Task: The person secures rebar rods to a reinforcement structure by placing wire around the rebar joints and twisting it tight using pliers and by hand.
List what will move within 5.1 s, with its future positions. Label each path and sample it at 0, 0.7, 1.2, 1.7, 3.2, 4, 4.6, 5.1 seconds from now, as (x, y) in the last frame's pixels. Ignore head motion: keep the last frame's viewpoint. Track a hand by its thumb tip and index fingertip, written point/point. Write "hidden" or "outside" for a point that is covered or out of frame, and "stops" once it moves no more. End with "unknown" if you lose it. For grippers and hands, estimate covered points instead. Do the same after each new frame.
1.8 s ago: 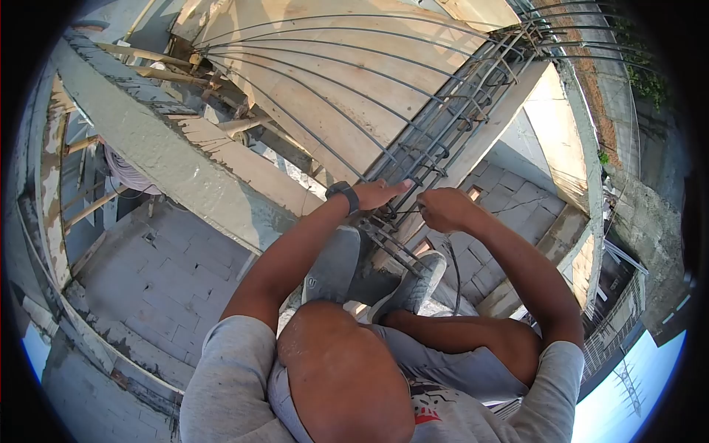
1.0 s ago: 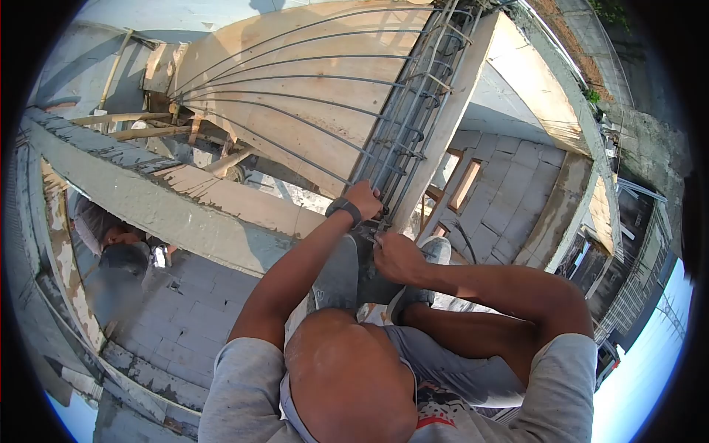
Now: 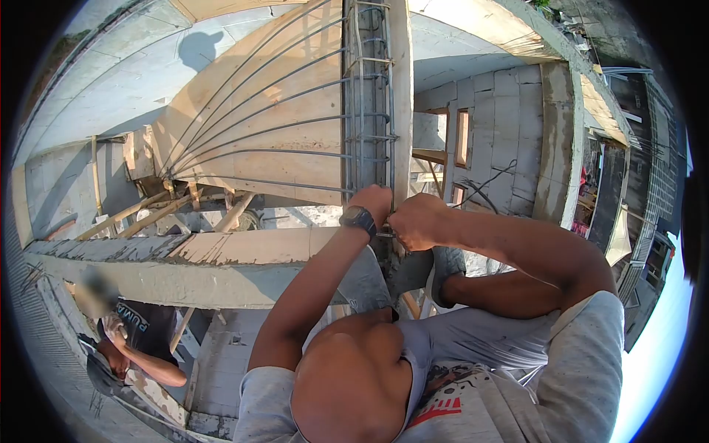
thin length of tie wire: (479, 188) (449, 173) (444, 192) (450, 198) (436, 154) (427, 117) (421, 106) hidden
left hand: (382, 202)/(383, 200) (397, 194)/(388, 191) (388, 193)/(382, 190) (386, 195)/(379, 191) (378, 201)/(381, 195) (378, 199)/(374, 194) (385, 198)/(381, 188) (385, 202)/(374, 188)
right hand: (409, 236)/(414, 234) (408, 214)/(397, 196) (404, 235)/(405, 233) (409, 227)/(408, 219) (409, 194)/(407, 187) (399, 186)/(394, 179) (384, 175)/(379, 171) (405, 234)/(405, 234)

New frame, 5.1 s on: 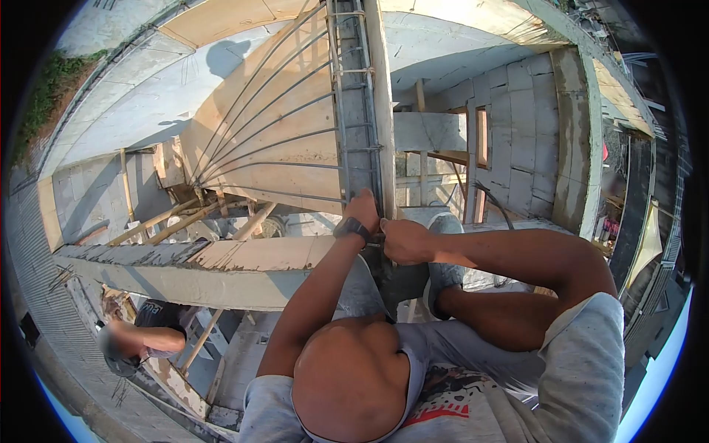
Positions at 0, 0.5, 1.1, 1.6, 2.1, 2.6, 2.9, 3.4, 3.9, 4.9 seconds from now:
left hand: (376, 213)/(365, 199) (375, 210)/(373, 208) (380, 199)/(377, 199) (381, 199)/(379, 200) (384, 197)/(376, 194) (375, 212)/(367, 194) (373, 205)/(369, 190) (375, 191)/(374, 193) (377, 198)/(373, 190) (364, 218)/(366, 204)
right hand: (388, 245)/(390, 245) (393, 258)/(399, 253) (379, 247)/(385, 240) (395, 221)/(397, 218) (384, 206)/(384, 199) (382, 240)/(382, 234) (375, 248)/(383, 246) (374, 256)/(379, 255) (352, 247)/(362, 248) (393, 253)/(386, 237)

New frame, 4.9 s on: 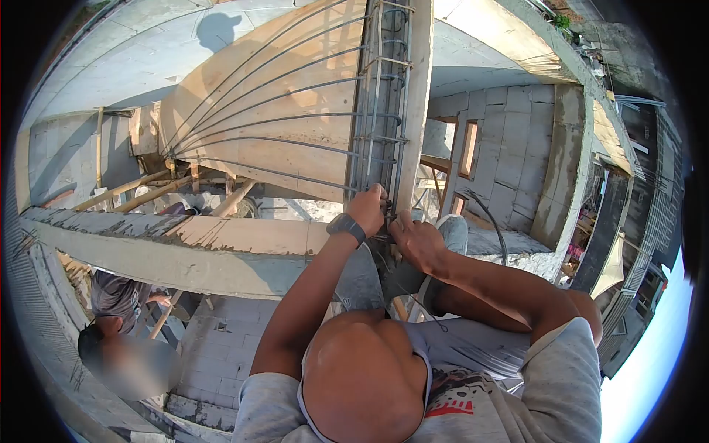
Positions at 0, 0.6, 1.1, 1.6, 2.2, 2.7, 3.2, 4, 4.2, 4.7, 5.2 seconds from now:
metal tying pliers: (392, 225) (394, 251) (431, 203) (405, 183) (373, 191) (371, 190) (374, 200) (384, 197) (377, 199) (376, 196) (372, 201)
thin length of tie wire: (422, 308) (444, 294) hidden hidden hidden hidden (374, 246) hidden hidden hidden hidden
left hand: (378, 209)/(381, 195) (380, 208)/(381, 198) (383, 218)/(387, 204) (371, 226)/(346, 189) (373, 225)/(365, 188) (370, 218)/(369, 188) (371, 216)/(369, 186) (377, 210)/(374, 207) (382, 217)/(369, 204) (379, 208)/(370, 207) (375, 211)/(371, 214)
right hand: (405, 246)/(399, 230) (412, 264)/(409, 248) (470, 224)/(439, 200) (428, 201)/(404, 178) (410, 215)/(401, 196) (399, 214)/(390, 195) (385, 207)/(387, 194) (402, 220)/(415, 200) (403, 202)/(393, 190) (401, 205)/(399, 194) (382, 202)/(390, 185)

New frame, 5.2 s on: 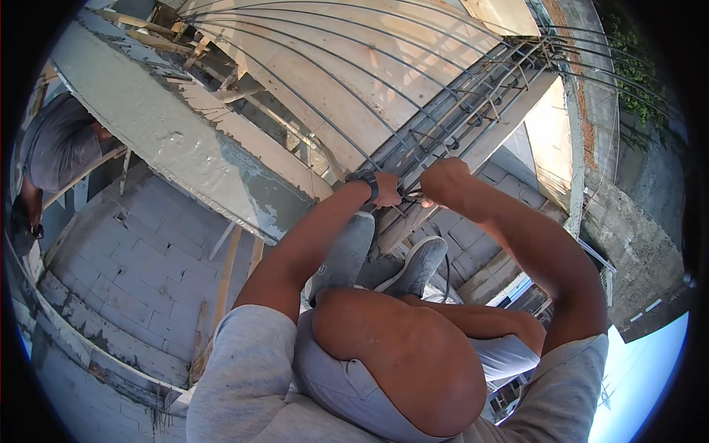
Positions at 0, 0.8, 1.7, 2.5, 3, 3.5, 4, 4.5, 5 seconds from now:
metal tying pliers: (417, 195) (432, 205) (429, 190) (414, 193) (417, 202) (419, 212) (411, 215) (414, 213) (414, 201)
thin length of tie wire: hidden (477, 232) (440, 217) (409, 238) (389, 234) (389, 133) (380, 143) (371, 153) (416, 109)
right hand: (426, 202)/(440, 193) (448, 229)/(457, 222) (447, 192)/(454, 188) (434, 203)/(434, 201) (415, 208)/(418, 195) (428, 241)/(431, 240) (424, 244)/(431, 240) (431, 230)/(442, 218) (433, 218)/(431, 214)

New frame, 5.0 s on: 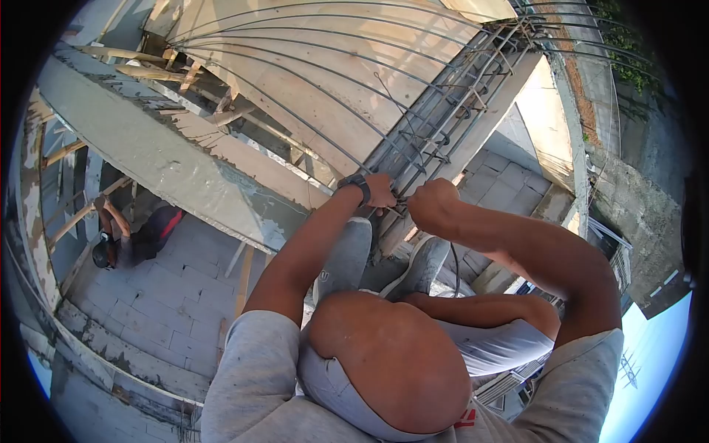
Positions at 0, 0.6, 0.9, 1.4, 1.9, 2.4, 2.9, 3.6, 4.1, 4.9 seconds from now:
metal tying pliers: (407, 202) (403, 201) (391, 193) (390, 193) (406, 197) (414, 193) (409, 196) (395, 190) (405, 193) (410, 201)
thin length of tie wire: (397, 111) (416, 151) hidden hidden hidden hidden hidden hidden hidden (414, 245)
left hand: (392, 204)/(386, 194) (394, 204)/(386, 185) (388, 203)/(383, 166) (391, 205)/(375, 174) (391, 199)/(380, 167) (398, 194)/(383, 148) (392, 202)/(385, 160) (389, 200)/(386, 174) stops
right hand: (427, 216)/(425, 212) (406, 213)/(429, 213) (421, 218)/(418, 209) (411, 214)/(410, 208) (428, 201)/(425, 194) (430, 197)/(426, 187) (429, 196)/(430, 190) (407, 174)/(412, 176) (423, 184)/(426, 180) (410, 203)/(443, 209)

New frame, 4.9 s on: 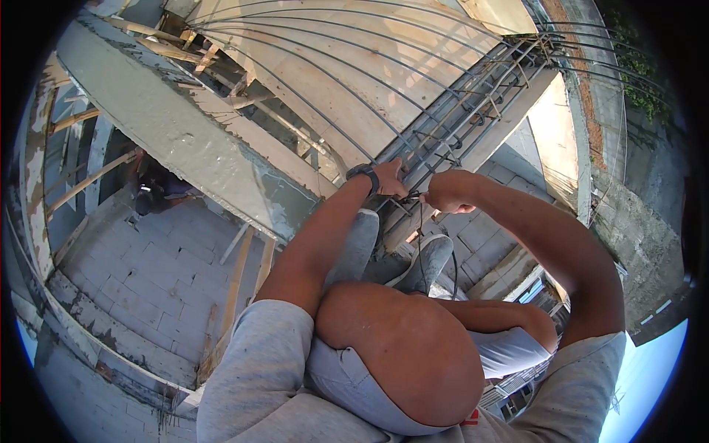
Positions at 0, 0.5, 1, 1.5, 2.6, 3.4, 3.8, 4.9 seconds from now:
metal tying pliers: (421, 197) (436, 190) (414, 186) (427, 196) (418, 184) (415, 176) (433, 187) (435, 222)
thin length of tie wire: (421, 241) (411, 215) hidden hidden hidden (412, 133) (406, 117) (380, 79)
left hand: (402, 195)/(403, 171) (403, 196)/(401, 172) (403, 198)/(402, 172) (402, 200)/(401, 173) (402, 200)/(403, 174) (402, 197)/(397, 168) (403, 198)/(400, 168) (406, 125)/(413, 132)
right hand: (421, 199)/(453, 208) (425, 181)/(454, 198) (432, 196)/(432, 190) (447, 215)/(462, 203) (437, 187)/(431, 171) (437, 181)/(426, 172) (440, 205)/(457, 201) (447, 242)/(451, 247)

